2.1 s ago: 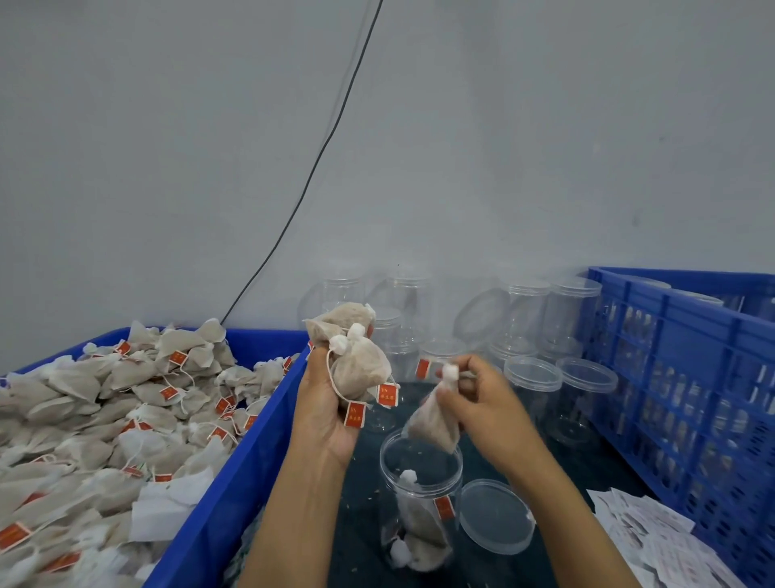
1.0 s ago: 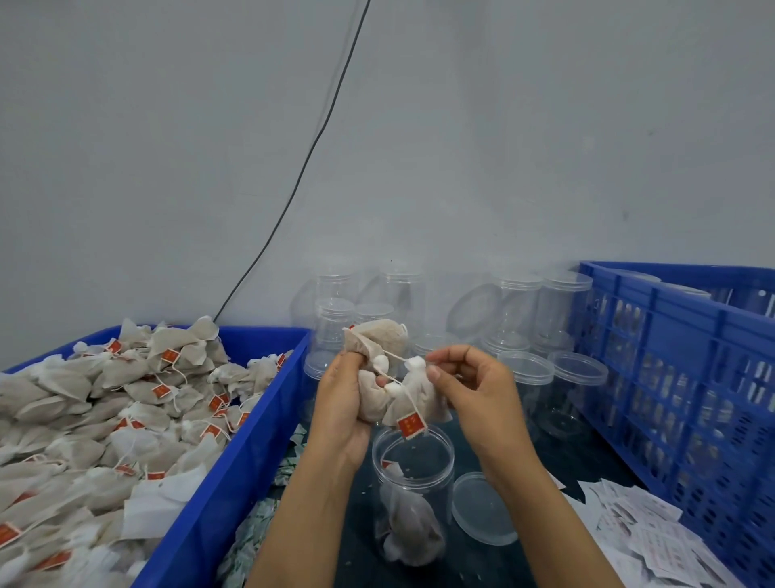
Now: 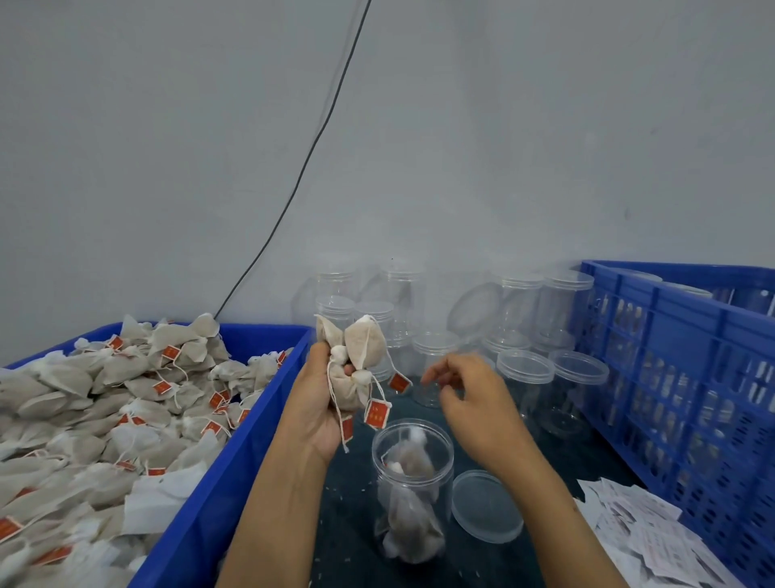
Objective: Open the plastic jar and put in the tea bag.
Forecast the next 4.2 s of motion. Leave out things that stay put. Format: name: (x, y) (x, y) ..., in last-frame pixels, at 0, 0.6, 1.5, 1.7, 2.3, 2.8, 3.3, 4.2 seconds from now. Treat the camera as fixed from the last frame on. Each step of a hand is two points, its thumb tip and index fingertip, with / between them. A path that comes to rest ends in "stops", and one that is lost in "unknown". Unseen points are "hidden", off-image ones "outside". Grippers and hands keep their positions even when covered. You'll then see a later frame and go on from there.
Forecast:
bunch of tea bags: (350, 361) (363, 380) hidden hidden hidden hidden hidden hidden
tea bag with orange tag: (364, 342) (395, 380) (418, 407) (413, 410) (404, 474) (411, 474) stops
left hand: (333, 331)/(353, 345) (367, 341)/(385, 365) (230, 351)/(189, 365) (275, 349)/(278, 330) (301, 470)/(331, 453) (265, 512)/(283, 504) (280, 515)/(294, 498) (404, 413)/(414, 412)
right hand: (444, 382)/(420, 382) (402, 372)/(394, 372) (420, 400)/(431, 398) (417, 404)/(426, 400) (423, 442)/(391, 460) (473, 392)/(424, 398) (521, 420)/(483, 414) (552, 492)/(547, 458)

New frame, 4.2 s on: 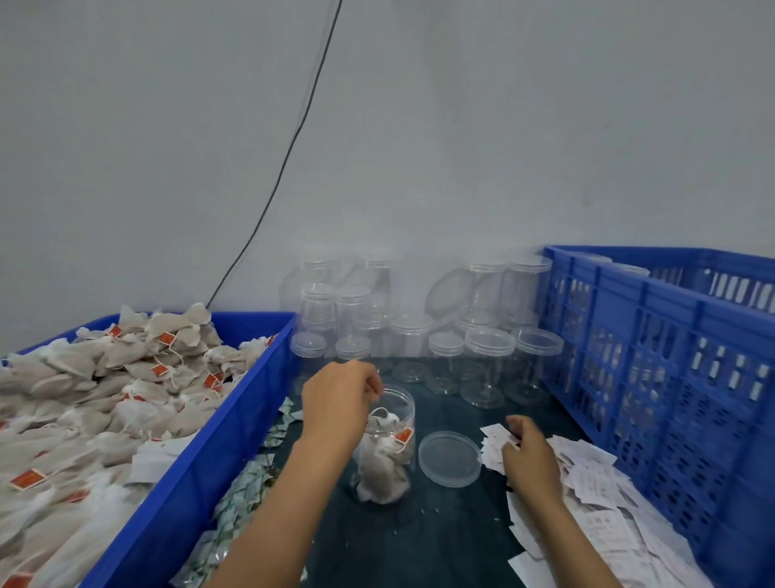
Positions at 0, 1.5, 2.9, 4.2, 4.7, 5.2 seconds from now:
clear plastic jar: (385, 449) (393, 440) (394, 429) (389, 424) (387, 424) (388, 430)
clear plastic jar lid: (449, 458) (449, 458) (442, 437) (423, 397) (427, 396) (426, 405)
white paper slip: hidden (425, 381) hidden hidden (414, 410) (417, 422)
left hand: (373, 379)/(382, 378) (427, 477)/(374, 397) (418, 470)/(369, 403) (371, 415)/(386, 409) (389, 422)/(380, 410) (384, 420)/(386, 414)
right hand: (509, 448)/(506, 420) (443, 388)/(443, 386) (416, 466)/(449, 374) (405, 398)/(411, 361) (414, 394)/(416, 365) (412, 395)/(413, 363)

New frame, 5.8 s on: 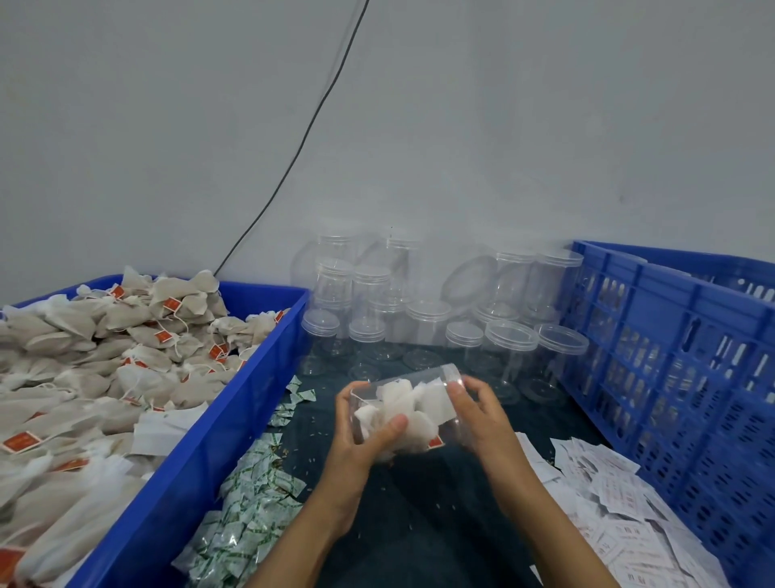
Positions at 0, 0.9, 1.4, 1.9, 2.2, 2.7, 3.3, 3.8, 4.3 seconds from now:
clear plastic jar: (406, 415) (417, 422) (411, 414) (411, 388) (452, 358) (623, 244) (729, 293) (698, 323) (693, 338)
clear plastic jar lid: (458, 404) (460, 395) (460, 390) (439, 341) (476, 299) (674, 174) (759, 237) (712, 284) (714, 288)
left hand: (414, 423)/(382, 387) (396, 409)/(425, 424) (402, 409)/(399, 404) (377, 384)/(410, 379) (417, 349)/(406, 339) (592, 252)/(606, 203) (694, 262)/(730, 221) (689, 268)/(697, 279) (697, 269)/(689, 277)
right hand: (446, 389)/(441, 375) (441, 417)/(455, 354) (448, 395)/(454, 361) (417, 378)/(428, 349) (439, 333)/(474, 296) (620, 207)/(682, 175) (712, 255)/outside (711, 319)/(699, 293) (723, 309)/(706, 271)

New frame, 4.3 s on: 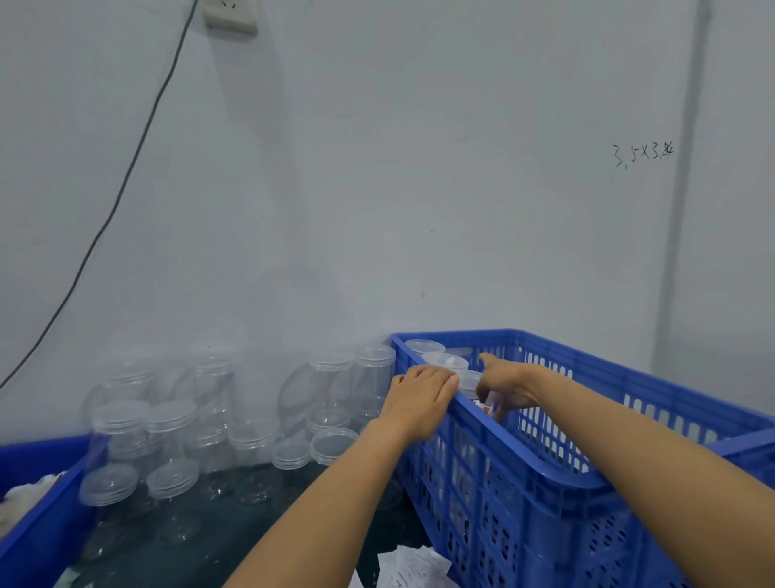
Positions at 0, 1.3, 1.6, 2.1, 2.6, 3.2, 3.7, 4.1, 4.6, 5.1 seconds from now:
clear plastic jar: (332, 464) (333, 478) (335, 478) (314, 472) outside outside outside outside outside outside
clear plastic jar lid: (334, 445) (333, 446) (333, 447) (312, 435) (219, 550) (264, 575) outside outside outside outside
left hand: (450, 376)/(454, 377) (337, 467)/(311, 431) (350, 461)/(316, 429) (334, 463)/(284, 410) outside/(180, 511) outside/(172, 573) outside/(177, 582) outside/(146, 563) outside/(155, 584) outside/(147, 578)
right hand: (481, 401)/(474, 362) (359, 433)/(351, 424) (354, 438)/(348, 429) (310, 421)/(326, 403) (180, 561)/(241, 504) (246, 556)/(252, 553) outside/(208, 545) (236, 581)/(223, 571) outside/(244, 542) outside/(227, 573)

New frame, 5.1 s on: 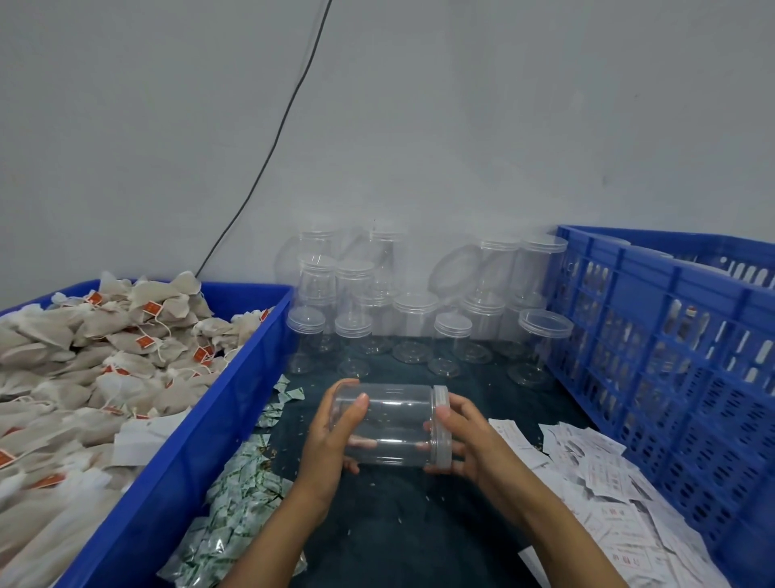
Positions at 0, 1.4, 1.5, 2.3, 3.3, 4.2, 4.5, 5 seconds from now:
clear plastic jar: (390, 424) (387, 429) (387, 429) (389, 390) (393, 418) stops
clear plastic jar lid: (441, 427) (441, 431) (442, 432) (444, 449) stops
left hand: (369, 401)/(364, 380) (364, 407)/(363, 384) (375, 400)/(364, 389) (362, 396)/(366, 407) (351, 427)/(341, 389) (90, 420)/(103, 395) (114, 438)/(108, 402) (114, 378)/(102, 374)
right hand: (430, 409)/(425, 393) (437, 420)/(429, 394) (427, 452)/(434, 385) (417, 431)/(414, 401) (449, 395)/(449, 364) (179, 347)/(156, 334) (171, 391)/(165, 382) (105, 349)/(122, 371)

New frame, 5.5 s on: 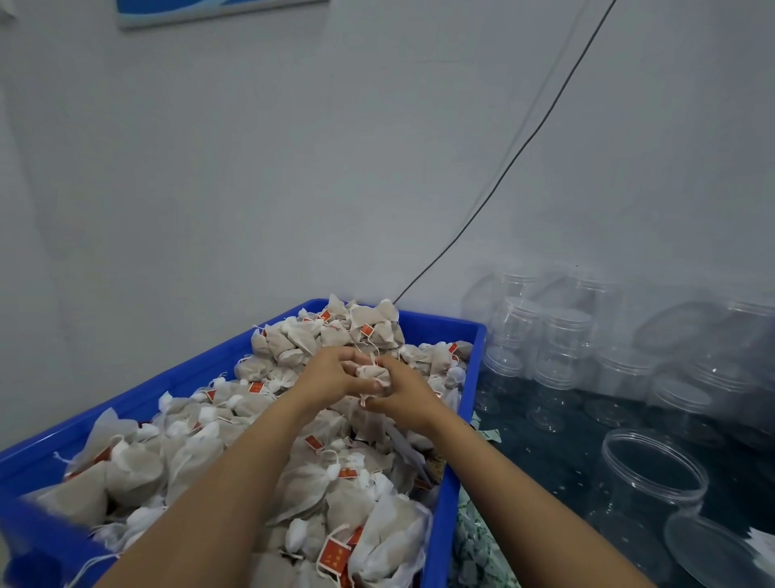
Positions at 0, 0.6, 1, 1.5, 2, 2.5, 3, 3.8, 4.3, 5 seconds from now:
bunch of tea bags: (371, 386) (379, 397) (377, 399) (366, 396) (363, 412) (384, 398) (380, 395) (380, 406) (385, 371) (403, 338)
left hand: (383, 389)/(376, 368) (331, 424)/(325, 417) (333, 417)/(329, 414) (352, 372)/(338, 361) (346, 386)/(353, 390) (319, 435)/(312, 405) (320, 392)/(312, 385) (320, 417)/(339, 414) (330, 381)/(331, 388) (368, 366)/(358, 359)
right hand: (358, 398)/(359, 364) (372, 387)/(374, 378) (369, 387)/(378, 372) (364, 378)/(368, 370) (351, 416)/(347, 403) (381, 377)/(390, 353) (374, 380)/(373, 369) (378, 390)/(382, 393) (390, 349)/(394, 342) (400, 318)/(401, 304)

